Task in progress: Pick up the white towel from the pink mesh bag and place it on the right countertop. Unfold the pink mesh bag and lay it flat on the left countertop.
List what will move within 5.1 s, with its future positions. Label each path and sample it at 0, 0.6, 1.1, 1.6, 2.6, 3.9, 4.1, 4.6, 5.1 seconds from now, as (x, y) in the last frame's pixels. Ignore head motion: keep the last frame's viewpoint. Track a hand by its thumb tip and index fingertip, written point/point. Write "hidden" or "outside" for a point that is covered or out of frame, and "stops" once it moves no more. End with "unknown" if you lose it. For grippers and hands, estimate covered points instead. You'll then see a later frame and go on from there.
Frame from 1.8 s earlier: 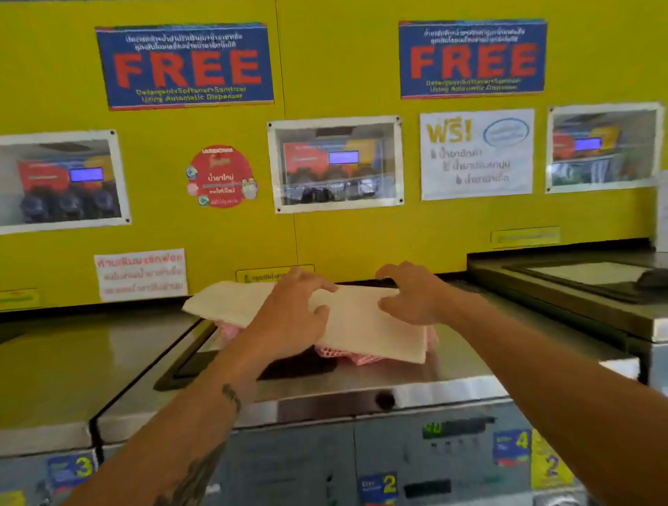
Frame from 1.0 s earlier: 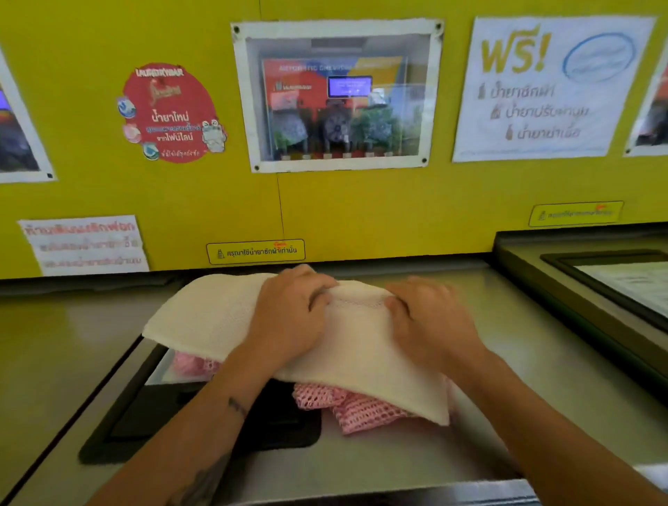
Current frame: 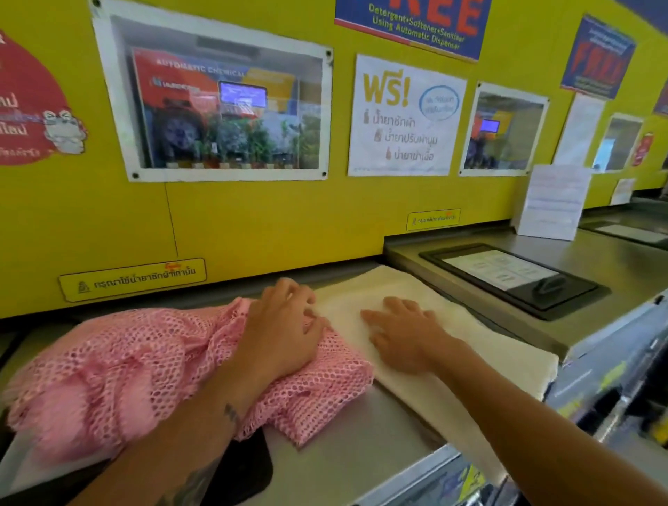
white towel: (451, 336) (333, 366) stops
pink mesh bag: (303, 381) (303, 334) (357, 302) (371, 298) (321, 314) stops
pink mesh bag: (120, 376) (120, 376) (120, 376) (121, 380) outside (6, 428) (18, 432) (64, 458) (78, 464)
left hand: (326, 314)/(318, 299) (307, 257)/(308, 247) (246, 298)/(251, 285) (176, 327)/(187, 316) outside outside outside (74, 376)/(68, 336) (16, 421)/(36, 373)
right hand: (372, 332)/(364, 304) (306, 327)/(295, 274) (392, 297)/(395, 250) (349, 297)/(363, 279) (163, 346)/(164, 338) (164, 384)/(137, 373) (200, 346)/(200, 328) (174, 356)/(172, 352) (186, 326)/(183, 334)

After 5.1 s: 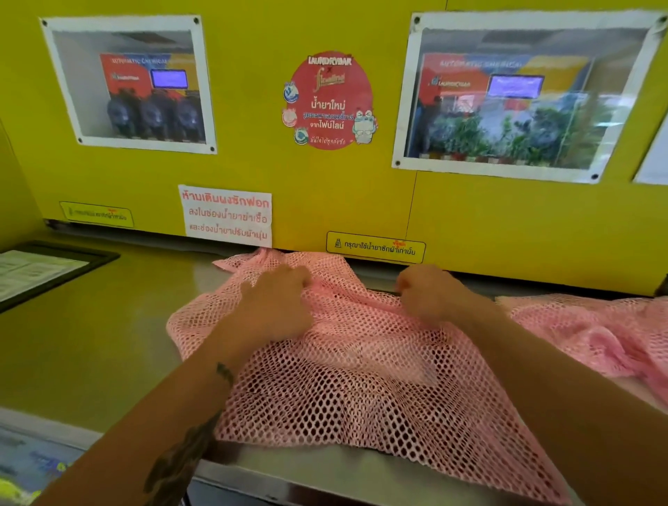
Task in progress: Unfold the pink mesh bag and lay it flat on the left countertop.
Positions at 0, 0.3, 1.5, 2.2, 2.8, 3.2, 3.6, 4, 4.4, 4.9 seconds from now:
pink mesh bag: (350, 360) (344, 370) (336, 359) (310, 387) (282, 367) (297, 364) (297, 359) (257, 353) (272, 349) (311, 400)
left hand: (305, 316)/(317, 291) (333, 296)/(357, 258) (275, 260)/(266, 260) (298, 305)/(276, 293) (271, 313)/(261, 266) (300, 309)/(293, 282) (275, 307)/(278, 296) (428, 427)/(431, 383) (422, 346)/(410, 363) (381, 341)/(395, 335)
right hand: (408, 296)/(401, 302) (394, 317)/(380, 320) (416, 262)/(414, 261) (330, 332)/(343, 312) (375, 365)/(362, 317) (375, 334)/(361, 311) (402, 382)/(398, 377) (445, 350)/(429, 359) (423, 357)/(439, 359) (490, 352)/(454, 338)

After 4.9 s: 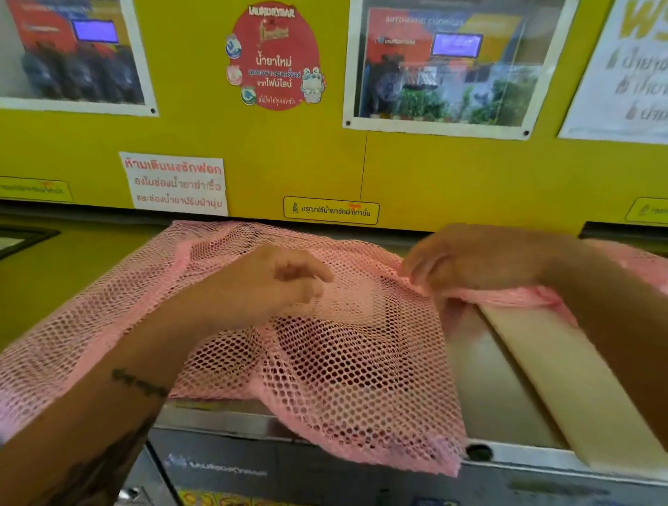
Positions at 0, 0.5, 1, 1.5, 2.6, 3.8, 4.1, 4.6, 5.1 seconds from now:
pink mesh bag: (616, 263) (616, 263) (616, 263) (616, 263) (584, 265) (383, 259) (356, 262) (240, 233) (138, 310)
pink mesh bag: (261, 339) (244, 352) (223, 344) (226, 321) (218, 426) stops
left hand: (327, 284)/(341, 279) (257, 322)/(262, 303) (232, 279)/(225, 270) (297, 404)/(297, 295) (410, 279)/(416, 261) (279, 205)/(295, 210) (259, 221)/(270, 208) (198, 207)/(209, 213) (13, 280)/outside
right hand: (427, 288)/(397, 280) (346, 296)/(334, 280) (279, 287)/(280, 288) (335, 273)/(333, 257) (493, 266)/(489, 262) (375, 271)/(351, 277) (354, 188)/(343, 195) (292, 155)/(283, 159) (189, 235)/(170, 219)

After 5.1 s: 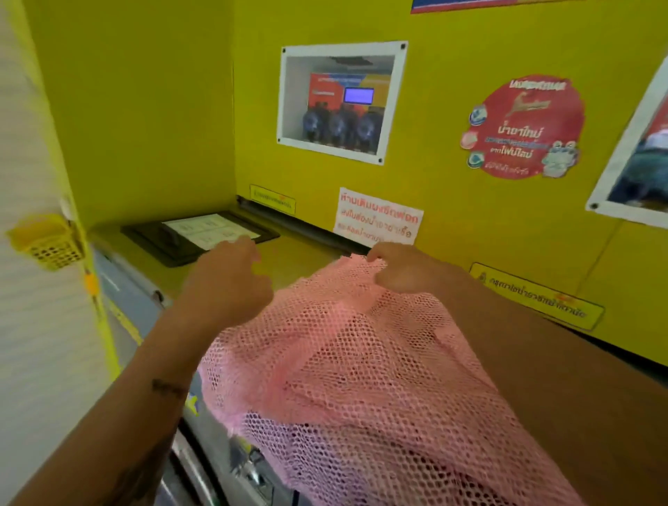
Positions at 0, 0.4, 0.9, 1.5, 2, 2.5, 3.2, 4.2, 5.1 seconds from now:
pink mesh bag: (365, 360) (393, 368) (324, 364) (312, 369) (384, 389) (417, 382) (599, 469) (625, 487) outside
left hand: (267, 279)/(257, 258) (320, 304)/(295, 295) (260, 275)/(272, 271) (202, 309)/(218, 276) (317, 326)/(322, 298) (612, 476)/(555, 430) (631, 454)/(621, 456) (587, 426)/(623, 366) outside
right hand: (379, 275)/(367, 255) (419, 301)/(409, 288) (334, 280)/(326, 277) (328, 276)/(326, 272) (410, 288)/(399, 279) (558, 336)/(543, 337) (605, 395)/(555, 333) (654, 371)/(643, 367) (624, 410)/(586, 399)

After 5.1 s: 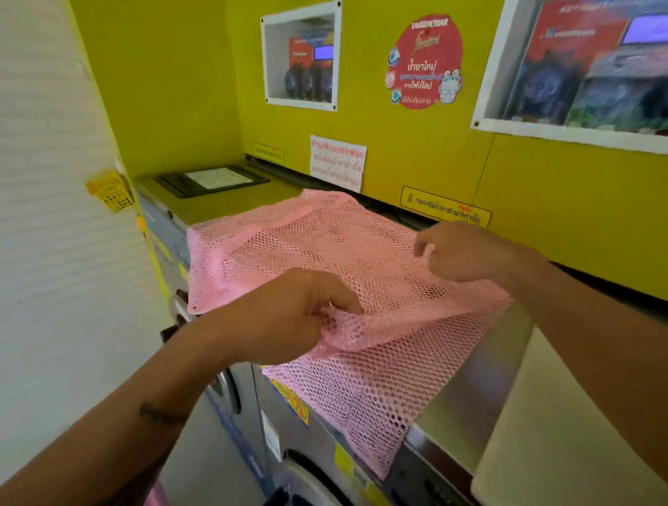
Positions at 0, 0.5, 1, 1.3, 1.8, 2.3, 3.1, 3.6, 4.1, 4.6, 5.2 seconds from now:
pink mesh bag: (334, 266) (324, 315) (317, 297) (278, 277) (243, 260) (264, 257) (303, 259) (321, 267) (294, 247) (250, 243) (254, 236)
left hand: (316, 322)/(369, 332) (278, 295)/(281, 291) (220, 263)/(231, 256) (182, 238)/(191, 226) (177, 211)/(182, 210) (242, 223)/(253, 215) (433, 303)/(434, 297) (408, 341)/(430, 294) (308, 300)/(340, 252) (196, 206)/(216, 188) (253, 224)/(259, 210)
right hand: (433, 258)/(419, 258) (361, 286)/(339, 261) (329, 267)/(311, 259) (278, 236)/(263, 228) (261, 226)/(252, 228) (281, 224)/(280, 214) (489, 292)/(464, 268) (468, 295)/(437, 268) (400, 200)/(396, 198) (322, 178)/(319, 182) (302, 188)/(301, 175)

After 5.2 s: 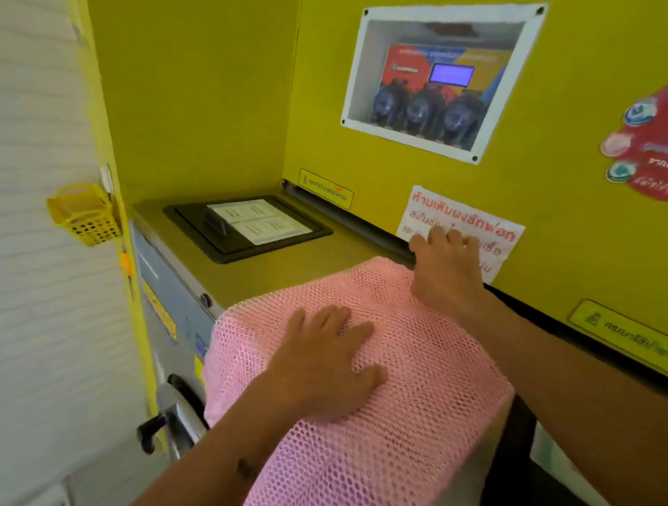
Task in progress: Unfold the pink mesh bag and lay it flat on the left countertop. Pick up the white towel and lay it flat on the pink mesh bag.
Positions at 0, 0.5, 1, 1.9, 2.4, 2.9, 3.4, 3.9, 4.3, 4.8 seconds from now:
white towel: hidden hidden hidden hidden outside (475, 438) (398, 405) (399, 439) (390, 418) (425, 462)
pink mesh bag: (381, 381) (394, 401) (408, 408) (408, 408) (408, 408) (408, 408) (408, 408) (408, 408) outside outside
left hand: (385, 363)/(374, 318) (456, 367)/(437, 325) outside outside outside (392, 325)/(411, 295) (321, 326)/(339, 318) (273, 446)/(327, 411) outside/(309, 415) outside/(352, 456)
right hand: (422, 275)/(416, 251) (490, 341)/(479, 317) outside outside outside (544, 296)/(521, 275) (465, 395)/(443, 360) outside outside/(378, 499) outside

